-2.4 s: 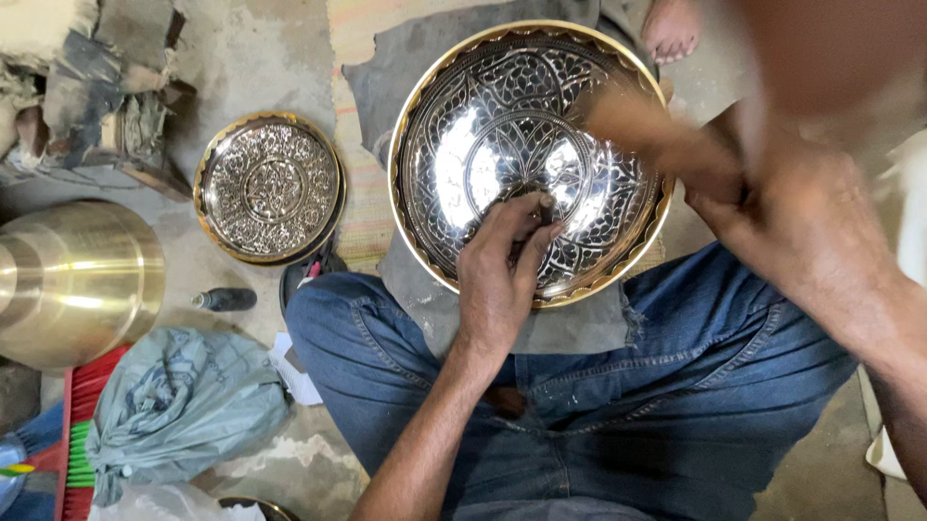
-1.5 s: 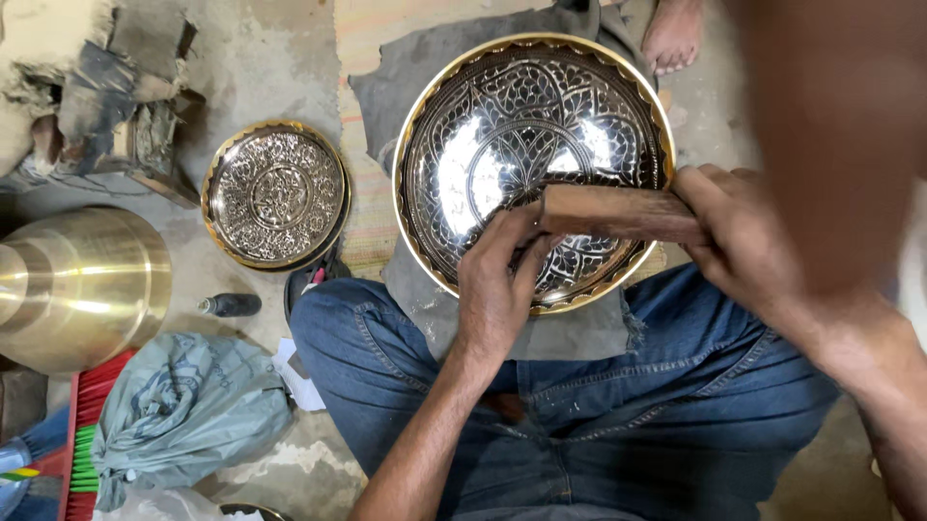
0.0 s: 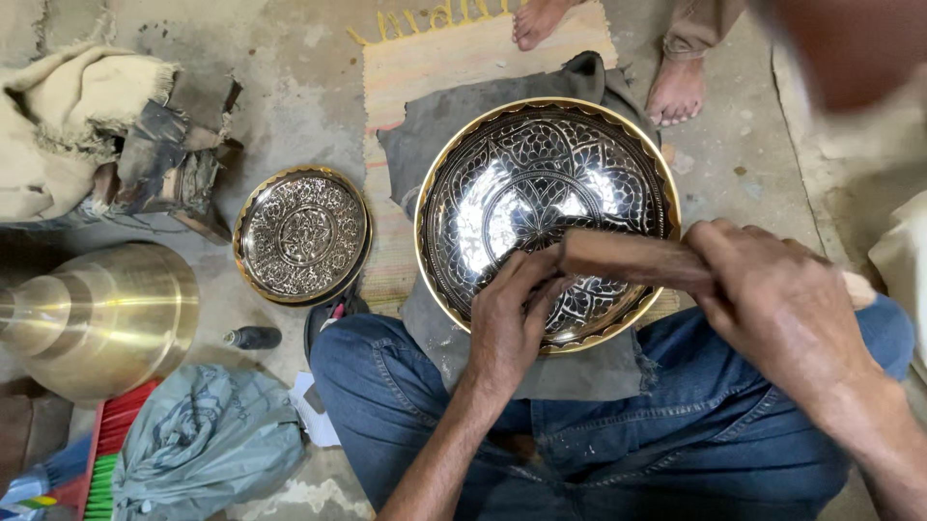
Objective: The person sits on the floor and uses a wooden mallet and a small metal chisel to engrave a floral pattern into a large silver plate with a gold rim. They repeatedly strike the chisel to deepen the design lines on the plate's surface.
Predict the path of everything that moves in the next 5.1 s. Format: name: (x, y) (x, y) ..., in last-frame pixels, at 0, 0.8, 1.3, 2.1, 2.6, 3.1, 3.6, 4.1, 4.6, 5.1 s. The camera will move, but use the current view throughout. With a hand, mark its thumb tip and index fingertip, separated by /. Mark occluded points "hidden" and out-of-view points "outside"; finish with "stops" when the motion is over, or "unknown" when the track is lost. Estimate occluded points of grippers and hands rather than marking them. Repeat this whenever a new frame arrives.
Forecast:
wooden mallet stick: (688, 271) (690, 279) (677, 260) (684, 243) (672, 243) (682, 279) (662, 265) (679, 292) (672, 280) (672, 299)
right hand: (696, 285)/(709, 249) (692, 299)/(710, 261) (682, 292)/(693, 252) (687, 272)/(699, 235) (680, 281)/(697, 247) (687, 300)/(698, 262) (681, 302)/(698, 271) (682, 309)/(698, 271) (675, 316)/(697, 290) (681, 321)/(695, 289)

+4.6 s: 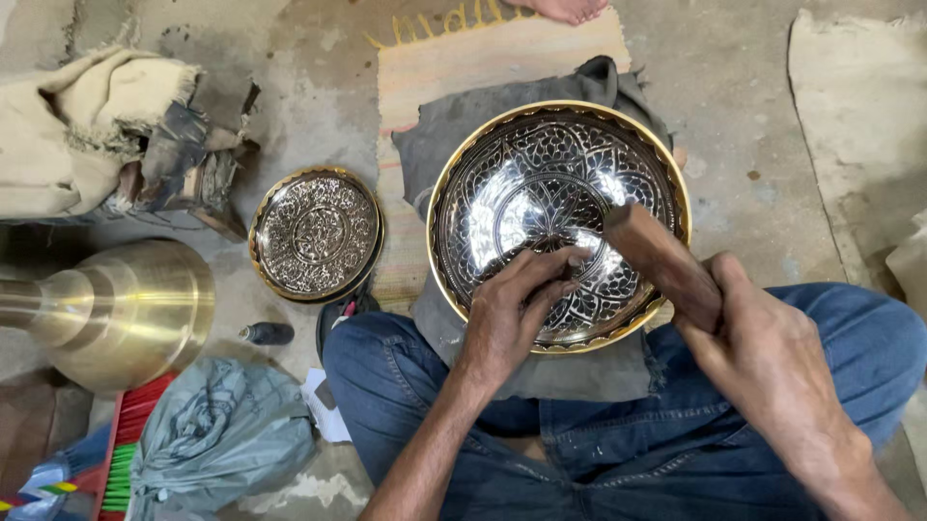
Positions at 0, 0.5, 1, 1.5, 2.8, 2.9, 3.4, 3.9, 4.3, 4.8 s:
wooden mallet stick: (684, 282) (684, 302) (680, 287) (685, 282) (681, 260) (689, 285) (680, 284) (680, 294) (677, 289) (678, 286)
small metal chisel: (574, 263) (569, 270) (579, 258) (554, 260) (556, 260) (555, 262) (555, 263) (556, 265) (562, 263) (549, 257)
left hand: (565, 290)/(578, 255) (567, 289)/(575, 249) (566, 292)/(580, 253) (556, 283)/(552, 252) (558, 281)/(554, 249) (558, 281)/(554, 248) (558, 285)/(554, 248) (554, 284)/(555, 248) (554, 290)/(560, 258) (552, 281)/(548, 247)
right hand: (686, 319)/(709, 293) (692, 324)/(707, 292) (695, 325)/(710, 293) (691, 309)/(692, 247) (693, 298)/(702, 258) (692, 298)/(699, 260) (682, 308)/(694, 260) (689, 312)/(700, 266) (688, 313)/(703, 279) (687, 322)/(692, 254)

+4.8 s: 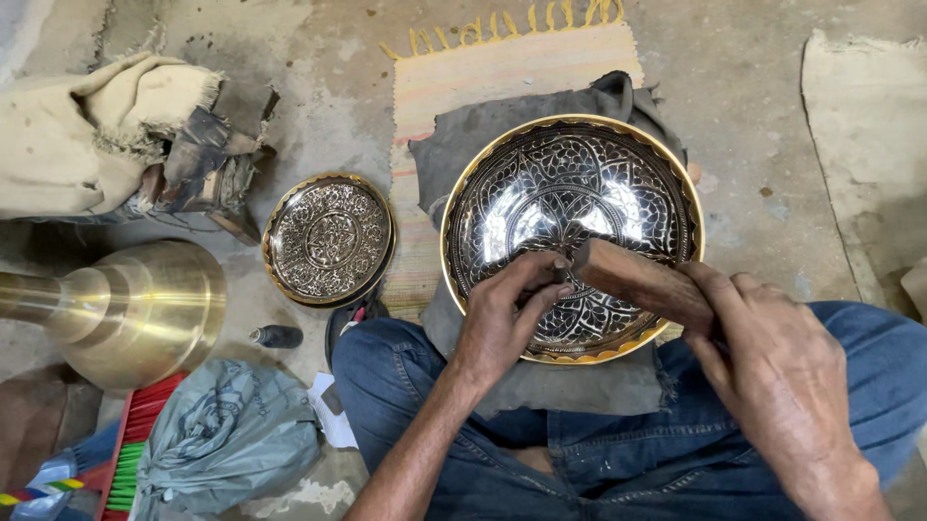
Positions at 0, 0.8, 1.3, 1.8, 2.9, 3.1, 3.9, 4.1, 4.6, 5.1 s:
wooden mallet stick: (688, 301) (695, 282) (686, 308) (681, 293) (677, 294) (676, 292) (682, 294) (682, 271) (679, 295) (677, 297)
right hand: (697, 338)/(703, 269) (697, 330)/(713, 278) (692, 332)/(704, 289) (695, 332)/(703, 284) (688, 329)/(695, 276) (691, 331)/(700, 281) (682, 315)/(687, 263) (679, 305)/(702, 259) (683, 315)/(693, 266) (676, 317)/(689, 277)

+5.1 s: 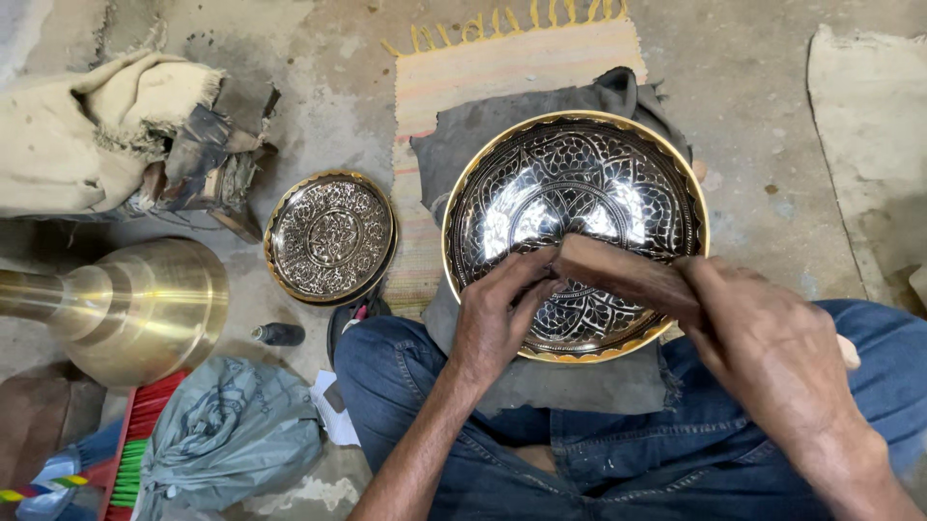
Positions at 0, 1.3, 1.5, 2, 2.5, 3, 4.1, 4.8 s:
wooden mallet stick: (681, 295) (683, 301) (683, 300) (695, 289) (716, 263) (712, 229) (725, 274) (723, 275)
small metal chisel: (555, 271) (559, 268) (558, 268) (559, 279) (562, 288) stops
left hand: (556, 287)/(553, 248) (556, 287)/(558, 246) (556, 287)/(555, 250) (579, 292)/(566, 269) (576, 301)/(568, 275) stops
right hand: (680, 316)/(693, 275) (690, 324)/(700, 280) (693, 327)/(710, 276) (709, 322)/(715, 265) (713, 277)/(724, 241) (720, 261)/(731, 229) (717, 280)/(724, 255) (713, 288)/(726, 257)

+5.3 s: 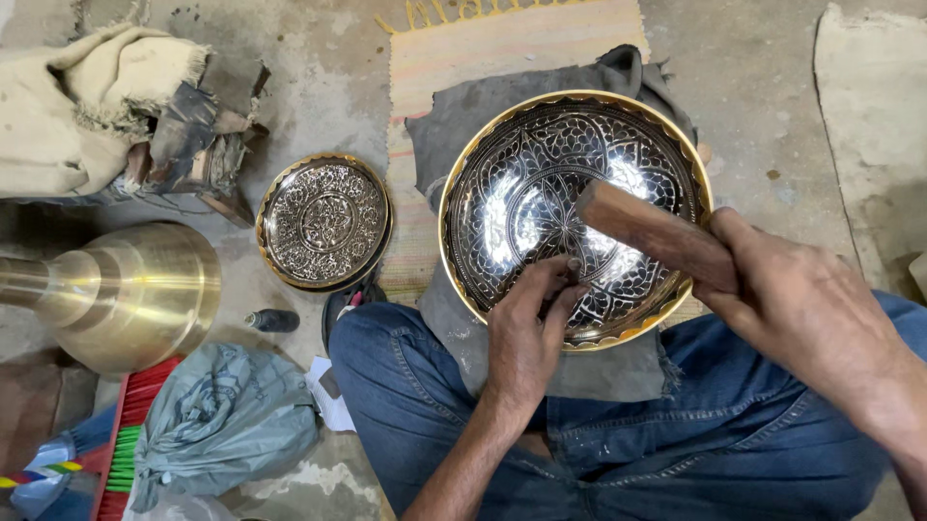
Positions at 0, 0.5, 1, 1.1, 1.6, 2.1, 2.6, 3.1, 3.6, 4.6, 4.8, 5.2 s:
wooden mallet stick: (695, 255) (692, 296) (715, 292) (729, 266) (709, 267) (697, 286) (701, 302) (700, 302) (697, 288) (703, 263) (701, 268) (705, 304)
right hand: (713, 291)/(716, 249) (703, 334)/(701, 261) (725, 315)/(736, 274) (723, 306)/(747, 264) (709, 320)/(729, 288) (711, 325)/(723, 278) (710, 325)/(729, 283) (707, 332)/(724, 291) (707, 337)/(724, 294) (714, 317)/(731, 274) (710, 324)/(723, 277) (711, 333)/(725, 292)

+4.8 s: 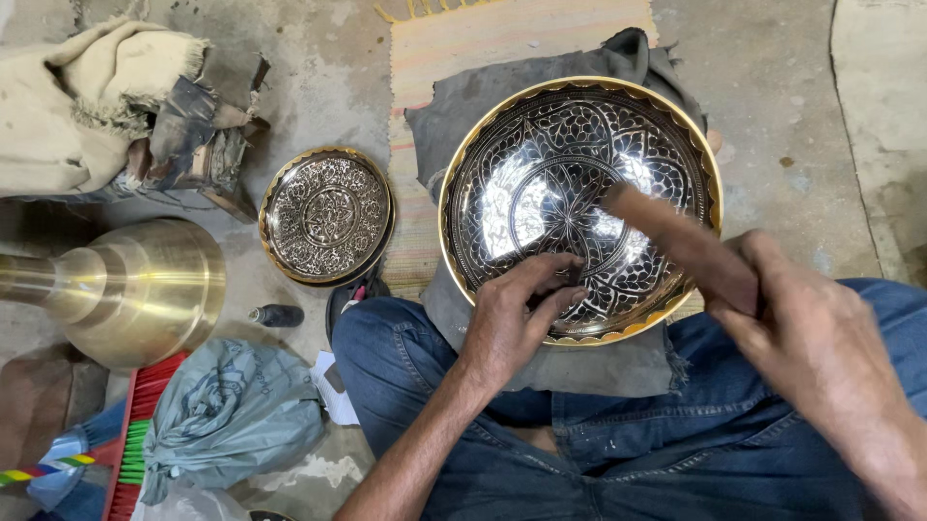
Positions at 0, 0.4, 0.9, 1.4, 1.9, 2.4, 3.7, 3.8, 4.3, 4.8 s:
wooden mallet stick: (710, 260) (714, 297) (704, 294) (704, 274) (695, 305) (700, 316) (697, 331) (714, 308) (726, 295) (696, 323)
right hand: (719, 317)/(733, 270) (720, 327)/(735, 284) (714, 326)/(723, 278) (714, 329)/(731, 284) (710, 336)/(735, 297) (711, 349)/(729, 311) (709, 369)/(729, 326) (708, 358)/(737, 316) stops

